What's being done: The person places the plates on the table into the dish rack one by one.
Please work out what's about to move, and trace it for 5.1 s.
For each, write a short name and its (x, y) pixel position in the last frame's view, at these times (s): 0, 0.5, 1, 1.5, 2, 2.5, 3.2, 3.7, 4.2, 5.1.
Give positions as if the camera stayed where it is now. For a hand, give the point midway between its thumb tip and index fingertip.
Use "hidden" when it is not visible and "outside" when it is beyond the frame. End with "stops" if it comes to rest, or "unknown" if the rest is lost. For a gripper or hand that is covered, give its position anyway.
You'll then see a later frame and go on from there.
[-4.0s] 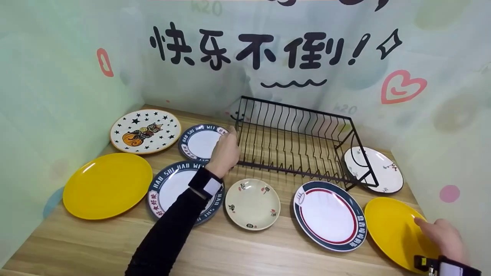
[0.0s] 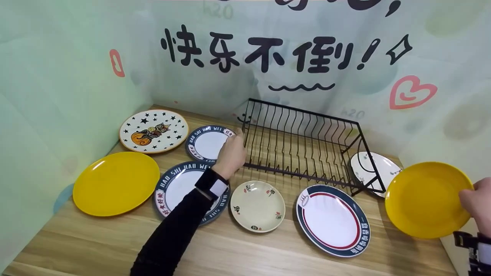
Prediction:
small yellow plate: hidden hidden hidden (379, 135) (366, 141) (361, 149) (360, 150) (359, 149) (366, 151) (368, 151)

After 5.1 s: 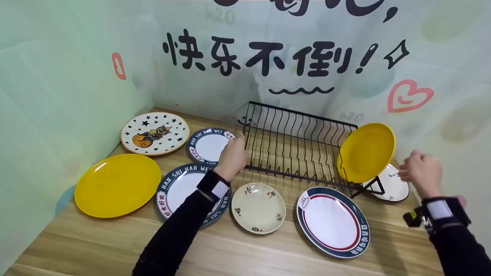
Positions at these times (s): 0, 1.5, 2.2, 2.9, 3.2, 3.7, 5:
left hand: (240, 134) (241, 134) (241, 134) (232, 131) (194, 126) (173, 141) (172, 146)
right hand: (404, 150) (376, 179) stops

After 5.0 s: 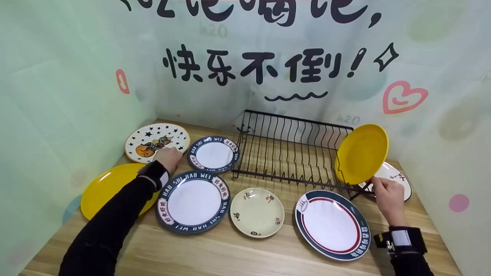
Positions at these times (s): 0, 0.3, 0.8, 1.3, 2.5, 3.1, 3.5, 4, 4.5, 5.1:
white plate with black stars and cartoon cat: (157, 143) (157, 141) (158, 137) (157, 136) (168, 121) (221, 109) (271, 115) (303, 145) (312, 160) (313, 164)
left hand: (174, 155) (175, 154) (172, 144) (166, 136) (166, 127) (214, 126) (260, 136) (289, 164) (299, 178) (301, 182)
right hand: (371, 178) (372, 179) (372, 179) (372, 179) (388, 171) (380, 153) (356, 152) (351, 152) (348, 154) (344, 161)

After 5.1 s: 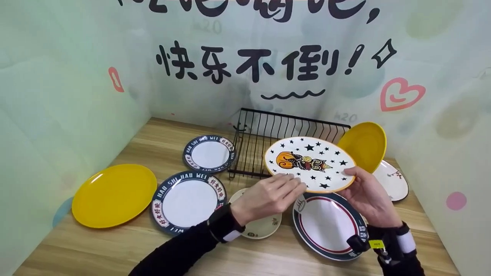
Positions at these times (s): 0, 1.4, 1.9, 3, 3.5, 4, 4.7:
white plate with black stars and cartoon cat: (311, 164) (323, 160) (324, 162) (356, 137) (356, 136) (356, 139) (350, 148)
left hand: (298, 182) (244, 128) (233, 138) stops
right hand: (343, 160) (354, 158) (353, 158) (382, 118) (377, 115) (367, 116) (361, 125)

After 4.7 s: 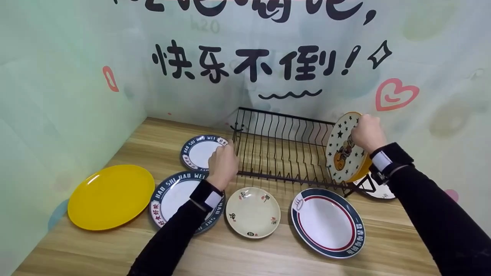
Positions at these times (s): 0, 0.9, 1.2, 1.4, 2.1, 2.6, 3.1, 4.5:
right hand: (358, 125) (356, 131) (356, 130) (356, 129) (354, 127) (354, 128) (361, 127) (376, 120)

